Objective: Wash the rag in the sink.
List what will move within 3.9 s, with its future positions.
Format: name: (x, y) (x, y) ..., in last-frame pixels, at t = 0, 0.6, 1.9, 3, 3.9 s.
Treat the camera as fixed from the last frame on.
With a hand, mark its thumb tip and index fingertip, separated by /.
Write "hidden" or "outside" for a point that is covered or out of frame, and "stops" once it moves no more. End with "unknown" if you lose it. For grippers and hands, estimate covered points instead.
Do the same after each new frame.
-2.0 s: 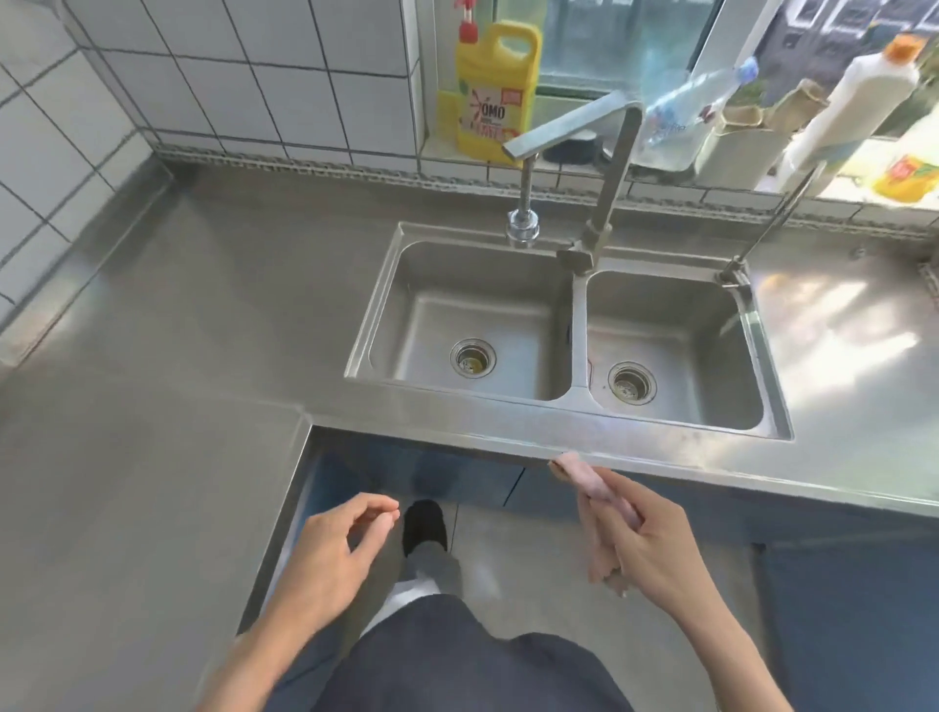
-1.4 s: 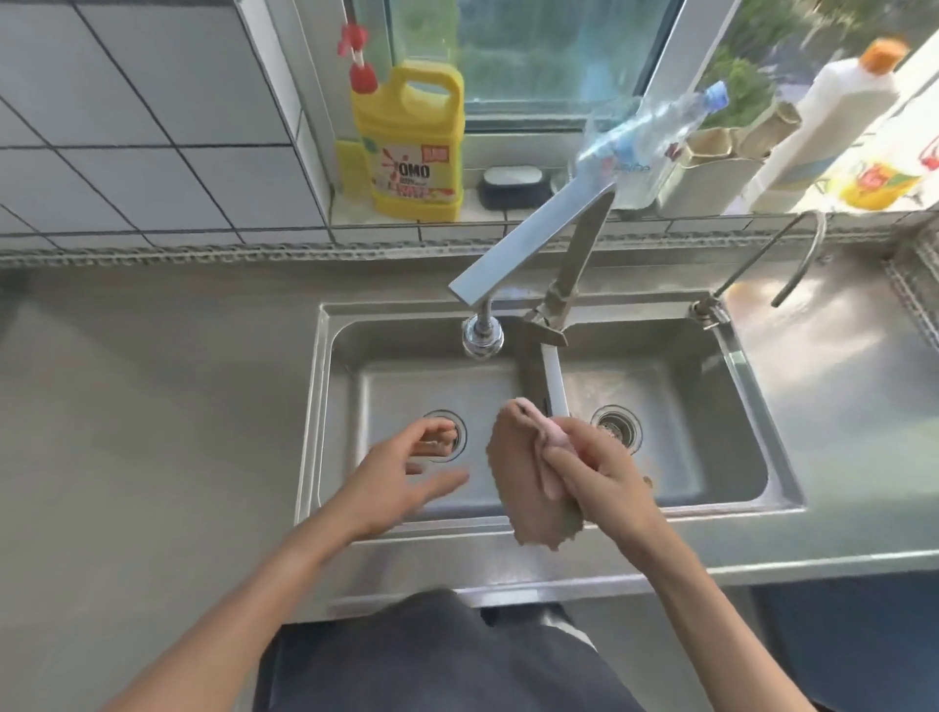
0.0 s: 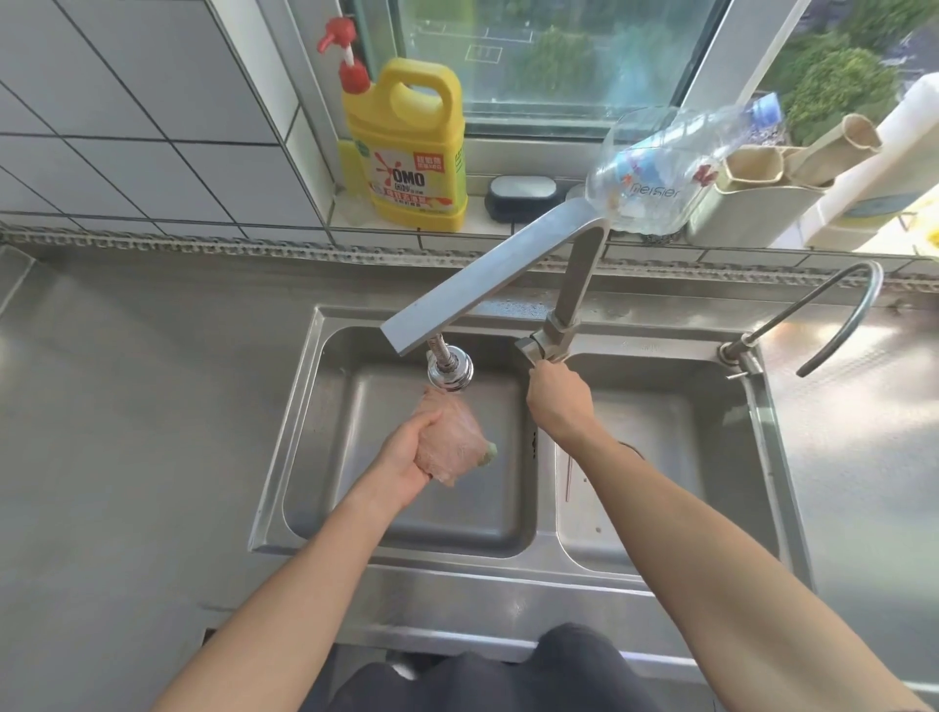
pink and green rag: (453, 439) (459, 438) (469, 428) (443, 412) (461, 424)
left hand: (443, 415)/(450, 412) (452, 409)/(458, 412) (431, 416)/(444, 421) (410, 387)/(420, 390) (439, 384)/(461, 392)
right hand: (544, 378)/(541, 382) (542, 382)/(537, 385) (491, 391)/(490, 389) (465, 369)/(461, 372) (484, 377)/(487, 390)

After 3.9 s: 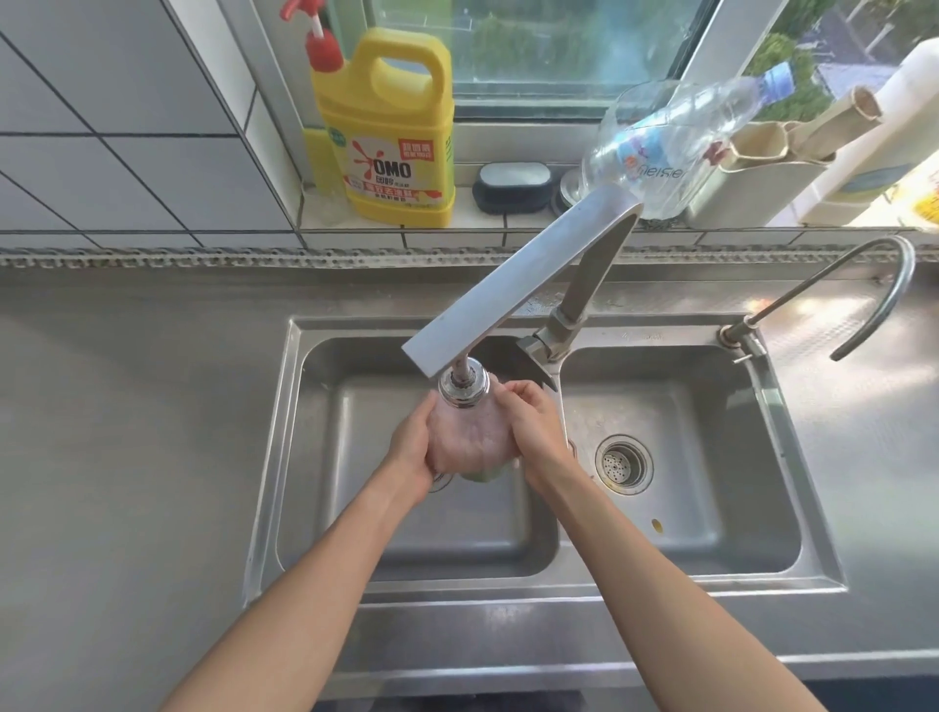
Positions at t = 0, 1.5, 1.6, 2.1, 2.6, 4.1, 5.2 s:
pink and green rag: (471, 437) (456, 438) (452, 450) (479, 466) (454, 464) (454, 444) (443, 431)
left hand: (441, 395)/(464, 401) (426, 393)/(407, 418) (430, 390)/(419, 420) (479, 404)/(480, 413) (462, 392)/(453, 401) (422, 410)/(434, 433) (421, 388)/(433, 402)
right hand: (494, 385)/(498, 398) (468, 405)/(479, 414) (460, 406)/(475, 407) (483, 387)/(485, 406) (458, 407)/(460, 420) (468, 387)/(464, 402) (463, 411)/(456, 414)

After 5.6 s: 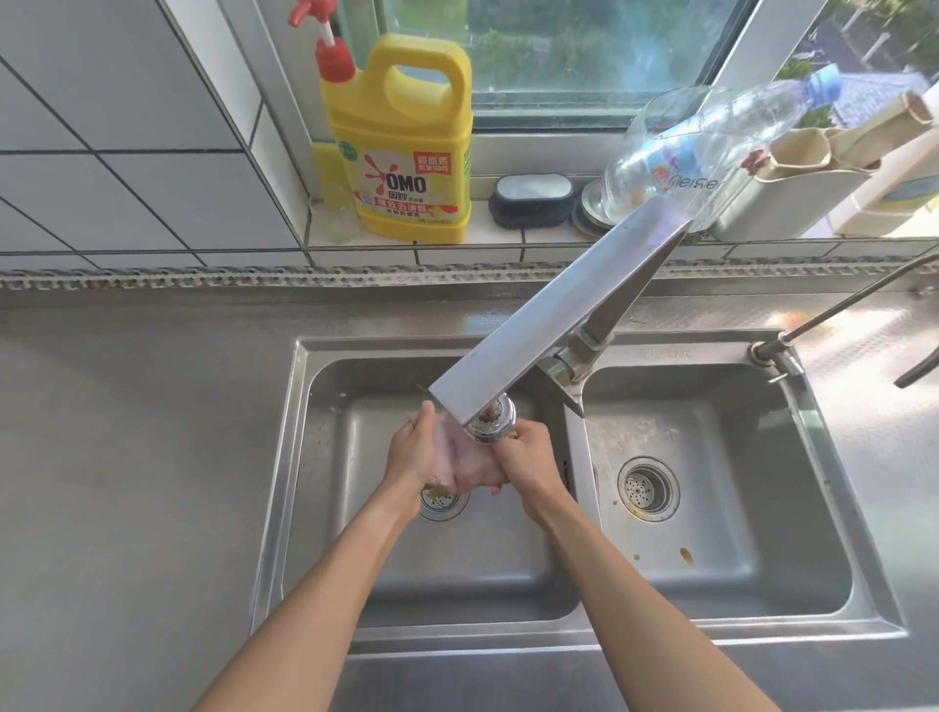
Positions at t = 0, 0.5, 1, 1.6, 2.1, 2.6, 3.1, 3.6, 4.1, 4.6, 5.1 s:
pink and green rag: (465, 460) (482, 471) (494, 464) (474, 452) (473, 451) (495, 466) (498, 459) (471, 468) (471, 469) (470, 468) (476, 475)
left hand: (431, 403)/(447, 415) (486, 418)/(485, 421) (495, 410)/(495, 414) (486, 413)/(487, 406) (495, 405)/(488, 414) (506, 427)/(506, 434) (501, 419)/(501, 420) (490, 407)/(487, 413) (496, 408)/(502, 418) (426, 435)/(440, 468) (479, 446)/(474, 445)
right hand: (477, 432)/(478, 451) (475, 414)/(483, 428) (491, 392)/(511, 424) (475, 421)/(475, 430) (472, 420)/(472, 418) (511, 388)/(513, 425) (516, 379)/(522, 407) (482, 422)/(488, 437) (480, 437)/(488, 454) (509, 403)/(496, 429) (479, 431)/(481, 436)

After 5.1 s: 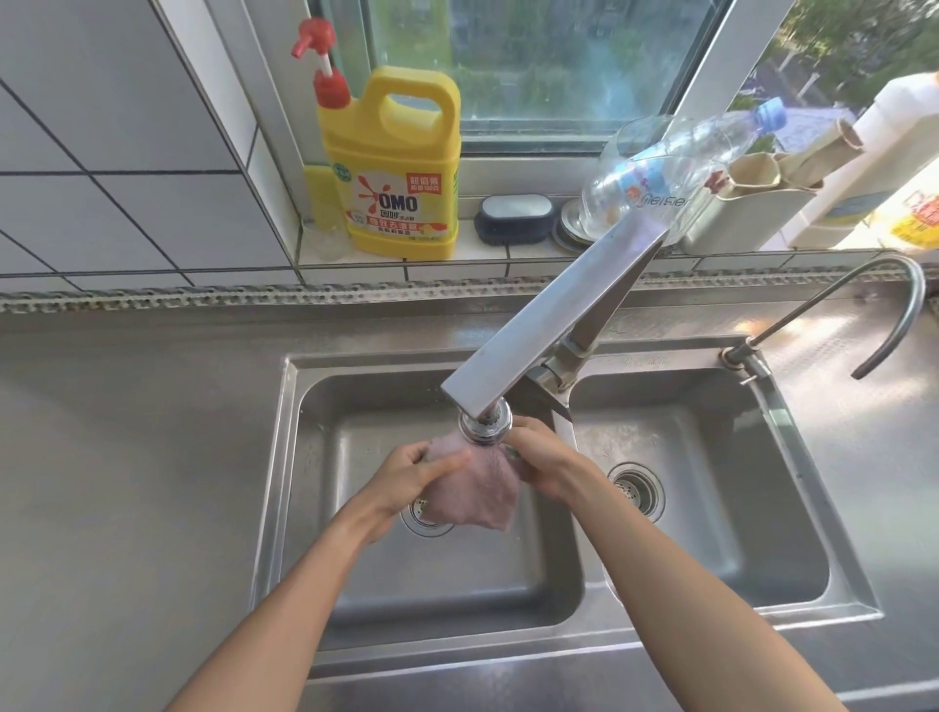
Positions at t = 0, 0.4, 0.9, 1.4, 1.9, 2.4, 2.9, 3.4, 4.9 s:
pink and green rag: (472, 483) (454, 467) (454, 467) (441, 469) (450, 464) (449, 470) (481, 469) (480, 474) (454, 477)
left hand: (475, 454)/(469, 454) (453, 418)/(462, 416) (427, 409)/(446, 423) (446, 439)/(453, 435) (437, 415)/(456, 424) (443, 440)/(455, 439) (495, 427)/(477, 449) (470, 444)/(487, 460) (435, 449)/(435, 455)
right hand: (474, 439)/(474, 446) (490, 425)/(462, 464) (473, 440)/(456, 451) (445, 438)/(452, 449) (462, 441)/(465, 453) (457, 457)/(455, 463) (480, 419)/(492, 439) (495, 418)/(516, 446) (482, 430)/(469, 447)

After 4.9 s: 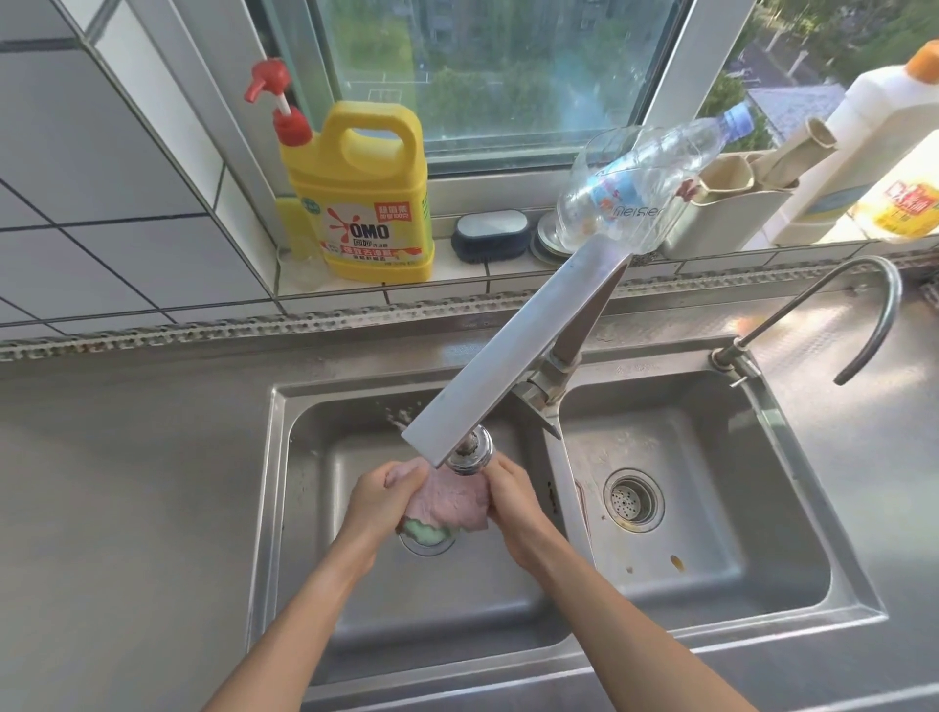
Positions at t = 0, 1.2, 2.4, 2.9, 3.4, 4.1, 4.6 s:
pink and green rag: (443, 501) (448, 500) (464, 504) (496, 493) (462, 497) stops
left hand: (423, 473)/(425, 479) (455, 443)/(447, 452) (469, 445)/(475, 458) (509, 437)/(520, 458) (477, 440)/(468, 451) (467, 445)/(465, 457) (466, 454)/(468, 462)
right hand: (469, 452)/(457, 470) (457, 474)/(456, 485) (467, 448)/(467, 463) (500, 426)/(509, 453) (472, 447)/(464, 461) (465, 457)/(467, 467) (462, 458)/(469, 469)

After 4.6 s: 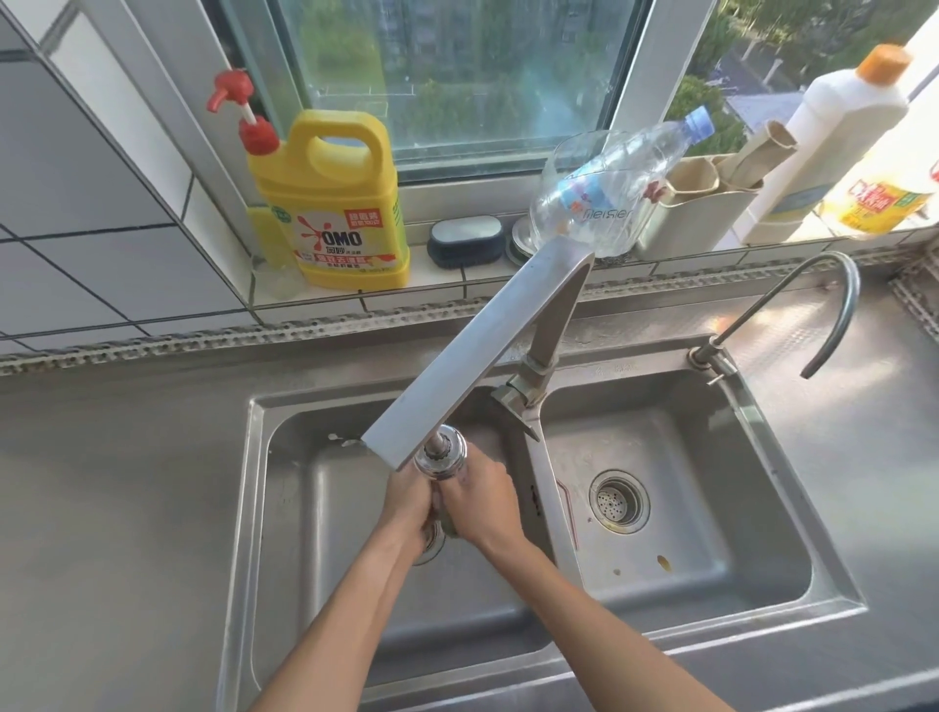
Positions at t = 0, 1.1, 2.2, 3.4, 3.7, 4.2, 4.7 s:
pink and green rag: (437, 506) (423, 517) (437, 510) (431, 501) (424, 526) (407, 572) (408, 605)
left hand: (445, 459)/(447, 466) (439, 455)/(431, 467) (437, 466)/(449, 488) (426, 457)/(428, 457) (419, 474)/(417, 478) (411, 507)/(409, 516) (412, 495)/(414, 538)
right hand: (440, 463)/(447, 474) (430, 467)/(440, 475) (453, 457)/(446, 481) (467, 451)/(474, 457) (525, 427)/(546, 422) (545, 422)/(565, 439) (382, 551)/(354, 595)

